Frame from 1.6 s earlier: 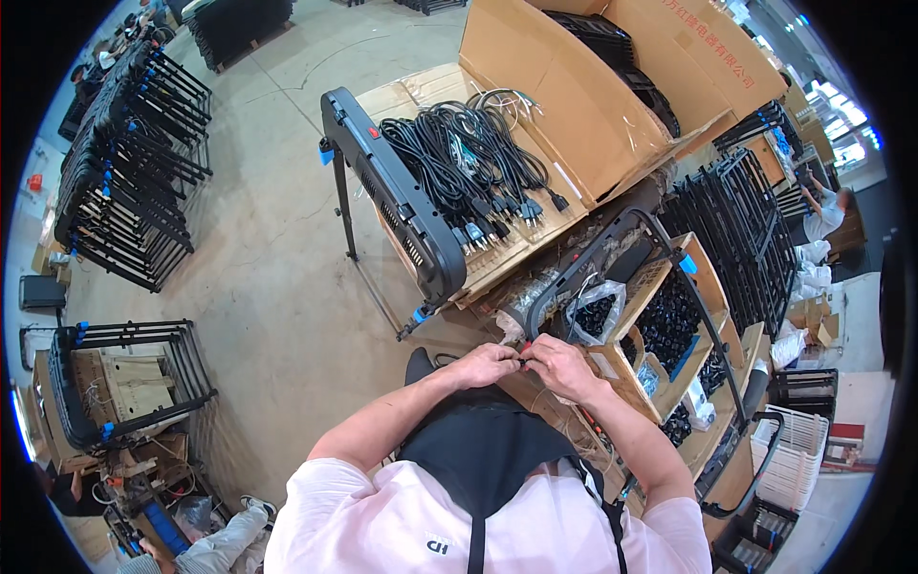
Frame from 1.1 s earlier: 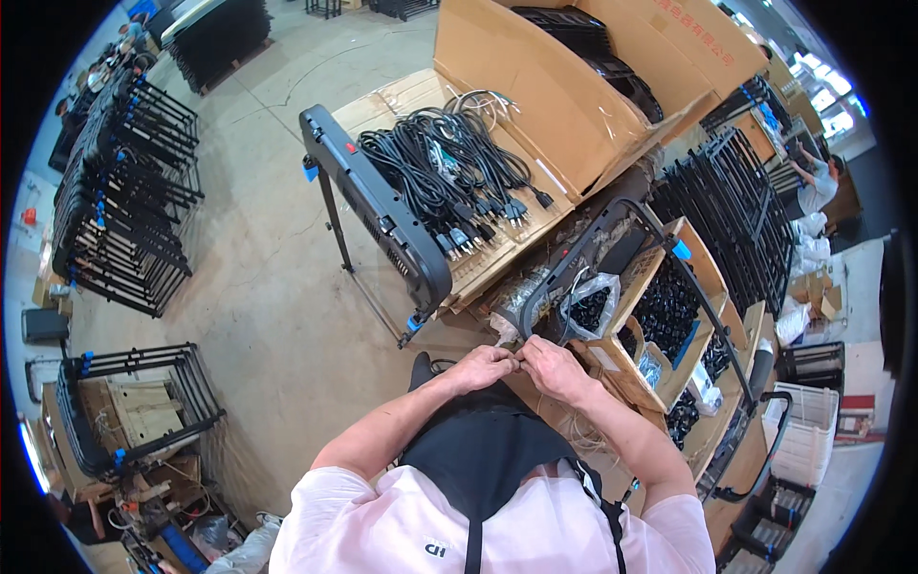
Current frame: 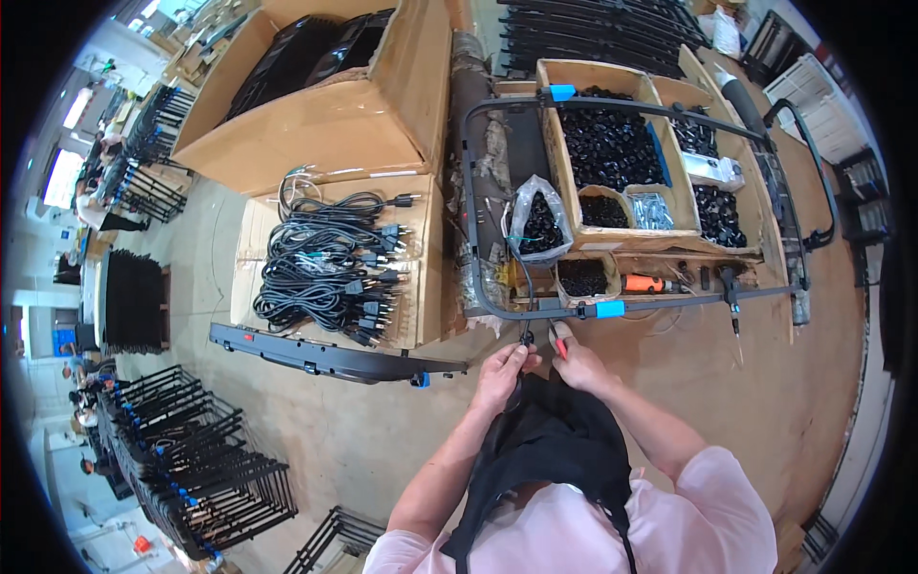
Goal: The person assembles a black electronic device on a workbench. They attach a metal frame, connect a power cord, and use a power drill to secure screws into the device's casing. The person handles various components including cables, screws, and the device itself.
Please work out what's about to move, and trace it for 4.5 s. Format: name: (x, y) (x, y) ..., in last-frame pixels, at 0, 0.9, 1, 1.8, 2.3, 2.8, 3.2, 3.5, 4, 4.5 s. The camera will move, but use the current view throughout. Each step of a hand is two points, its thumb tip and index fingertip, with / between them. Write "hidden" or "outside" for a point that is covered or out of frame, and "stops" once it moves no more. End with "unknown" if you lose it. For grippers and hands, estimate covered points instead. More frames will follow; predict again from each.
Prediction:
red-handled pliers: (559, 343) (556, 370) (557, 370) (543, 375) (537, 370) (540, 362) (529, 360) (538, 364) (544, 368) (536, 311)
black power cord: (526, 342) (525, 364) (526, 365) (530, 374) (531, 369) (518, 362) (518, 353) (505, 352) (524, 356) (525, 337)
left hand: (522, 349)/(533, 351) (518, 342)/(527, 345) (517, 343)/(527, 344) (521, 277)/(501, 275) (539, 289)/(539, 283) (537, 277)/(518, 282) (533, 270)/(517, 279) (532, 272)/(515, 280) (532, 269)/(516, 280) (542, 256)/(540, 256)
right hand: (557, 357)/(565, 344) (560, 387)/(558, 342) (560, 388)/(558, 340) (545, 390)/(547, 346) (528, 380)/(538, 346) (527, 375)/(540, 341) (518, 377)/(538, 334) (526, 386)/(538, 335) (544, 391)/(545, 364) (516, 319)/(522, 324)

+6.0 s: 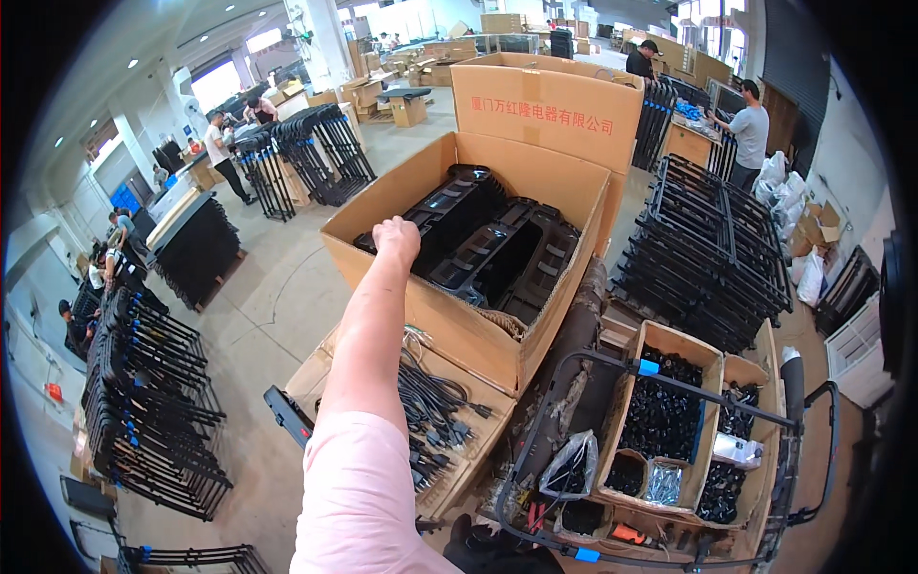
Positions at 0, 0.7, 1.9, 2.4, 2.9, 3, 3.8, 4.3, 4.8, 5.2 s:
black vented plastic cover: (438, 215) (586, 285) (560, 446) (553, 440) stops
orange power screwdriver: (630, 535) (630, 535) (630, 535) (630, 535) (629, 526) (631, 524) outside outside outside outside
left hand: (410, 239)/(407, 233) (537, 390)/(528, 371) (507, 514)/(498, 489) (574, 553)/(575, 548) (580, 531)/(589, 511) (579, 533)/(584, 515) (594, 507)/(591, 516) (597, 503)/(601, 512) (593, 505)/(597, 514) (590, 523)/(593, 525)
right hand: outside (667, 428)/(657, 400) (567, 461)/(569, 458) outside (620, 524)/(613, 528) (618, 522)/(614, 526) (628, 571)/(626, 563) outside outside outside/(678, 560)

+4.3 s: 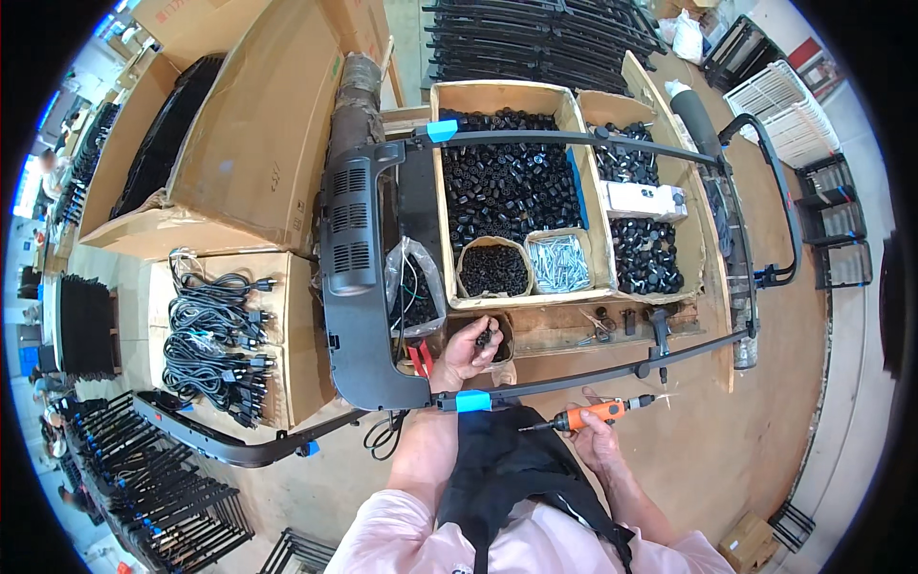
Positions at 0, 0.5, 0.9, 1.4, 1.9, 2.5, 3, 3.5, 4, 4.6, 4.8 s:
orange power screwdriver: (595, 413) (621, 438) (627, 421) (569, 399) (458, 356) (349, 285) (323, 249) (320, 253) (311, 256) (375, 292) (449, 356)
handful of black screws: (483, 339) (475, 345) (482, 357) (453, 446) (404, 363) (372, 324) (373, 303) (373, 300) (377, 303) (382, 334) (410, 373)
left hand: (482, 318)/(492, 328) (477, 323)/(487, 332) (485, 346)/(491, 346) (445, 421)/(460, 421) (385, 336)/(398, 329) (355, 295)/(368, 285) (353, 280)/(366, 269) (354, 277)/(364, 270) (360, 276)/(369, 277) (357, 307)/(375, 305) (385, 345)/(402, 343)
right hand: (585, 413)/(585, 394) (586, 450)/(601, 411) (590, 424)/(602, 385) (528, 412)/(526, 364) (438, 373)/(429, 321) (357, 315)/(345, 260) (324, 275)/(319, 228) (320, 275)/(315, 234) (313, 280)/(307, 257) (364, 316)/(354, 260) (431, 373)/(424, 315)

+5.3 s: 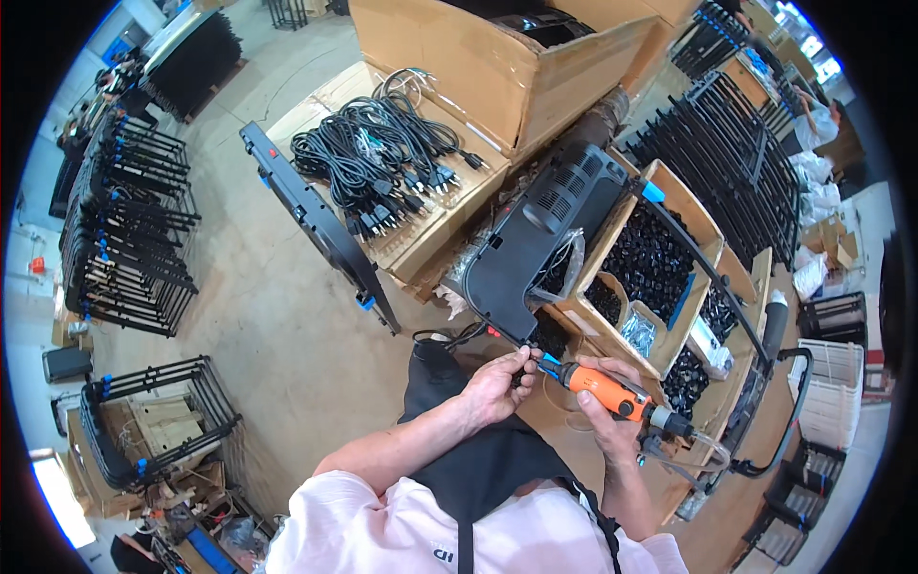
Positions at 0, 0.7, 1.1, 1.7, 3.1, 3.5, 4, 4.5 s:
orange power screwdriver: (612, 396) (604, 395) (589, 390) (573, 379) (575, 369) (565, 371) (550, 348) (522, 342)
handful of black screws: (518, 376) hidden hidden hidden (480, 358) (484, 361) (483, 362) (473, 356)
left hand: (523, 345)/(537, 352) (511, 303)/(521, 306) (508, 314)/(521, 311) (521, 310)/(522, 307) (486, 327)/(497, 338) (490, 332)/(502, 340) (490, 332)/(502, 343) (478, 329)/(491, 337)
right hand: (581, 395)/(604, 360) (572, 389)/(604, 360) (559, 384)/(587, 358) (542, 375)/(562, 344) (539, 370)/(561, 333) (532, 376)/(551, 338) (515, 347)/(529, 315) (491, 341)/(500, 315)

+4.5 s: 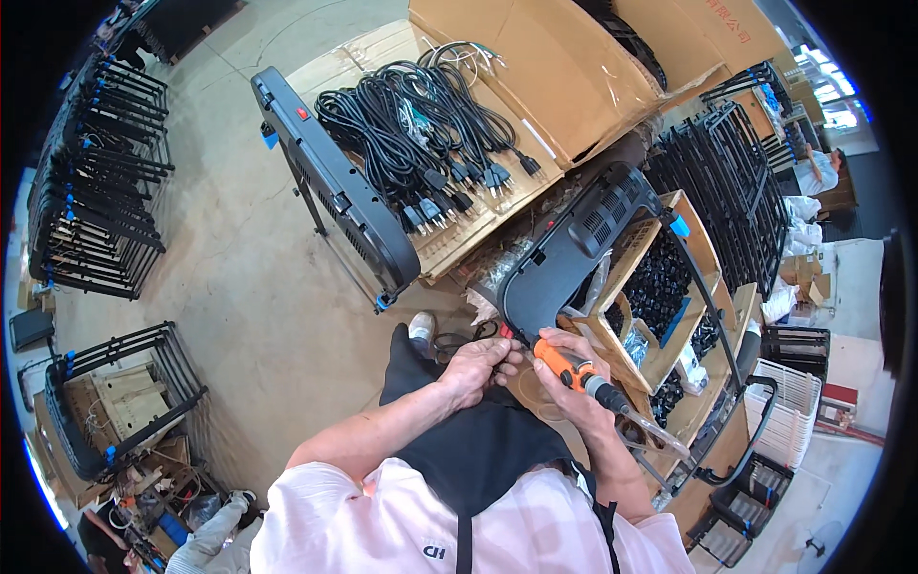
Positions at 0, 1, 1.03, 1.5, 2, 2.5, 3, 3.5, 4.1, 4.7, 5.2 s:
orange power screwdriver: (571, 370) (613, 345) (612, 342) (595, 299) (576, 288) (575, 286) (626, 319) (701, 310) (720, 215) (707, 206) (704, 198)
handful of black screws: (498, 366) (518, 331) (518, 330) (515, 330) (509, 329) (502, 328) (521, 311) (610, 294) (608, 290) (631, 264) (633, 239)
left hand: (506, 340)/(517, 348) (524, 296)/(537, 307) (525, 295)/(537, 307) (529, 298)/(532, 315) (522, 306)/(527, 315) (513, 303)/(518, 320) (529, 276)/(539, 289) (615, 263)/(625, 275) (617, 273)/(621, 283) (638, 244)/(641, 249) (641, 225)/(643, 232)
right hand: (539, 365)/(551, 342) (575, 342)/(596, 307) (575, 340)/(596, 305) (563, 298)/(582, 265) (541, 290)/(551, 266) (539, 287)/(549, 264) (589, 316)/(615, 281) (678, 304)/(694, 279) (704, 208)/(711, 196) (691, 202)/(694, 190) (689, 200)/(690, 183)

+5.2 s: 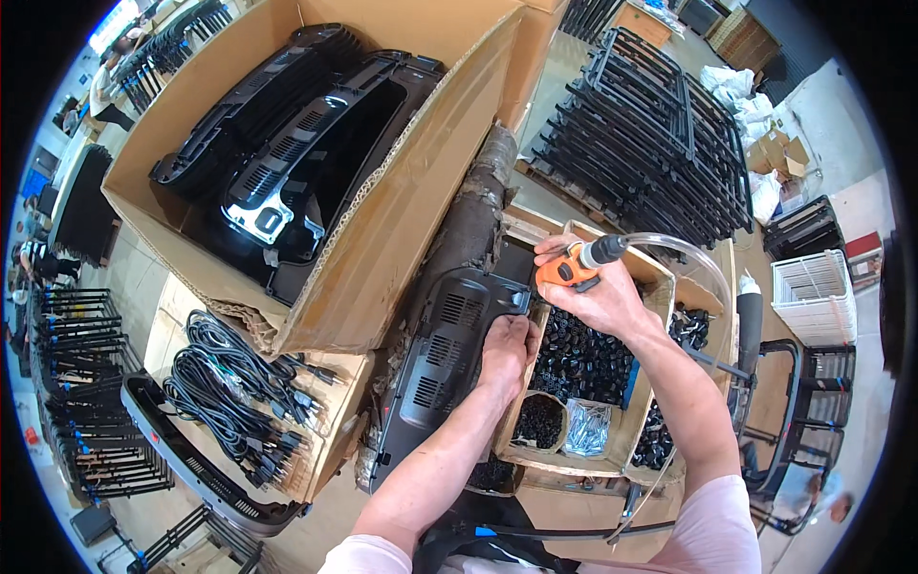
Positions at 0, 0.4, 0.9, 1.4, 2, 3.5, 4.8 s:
orange power screwdriver: (574, 267) (560, 260) (569, 265) (605, 287) (584, 277) (562, 278) (467, 273)
handful of black screws: (519, 340) (521, 339) (526, 353) (519, 326) (510, 320) (482, 378) (483, 423)
left hand: (523, 317)/(530, 322) (522, 311)/(530, 318) (525, 326)/(533, 329) (505, 295)/(518, 302) (495, 289)/(513, 292) (472, 343)/(491, 346) (467, 397)/(488, 398)
right hand: (547, 290)/(544, 255) (541, 289)/(537, 260) (545, 292)/(545, 266) (571, 304)/(575, 259) (551, 294)/(556, 247) (522, 299)/(527, 247) (435, 300)/(436, 273)

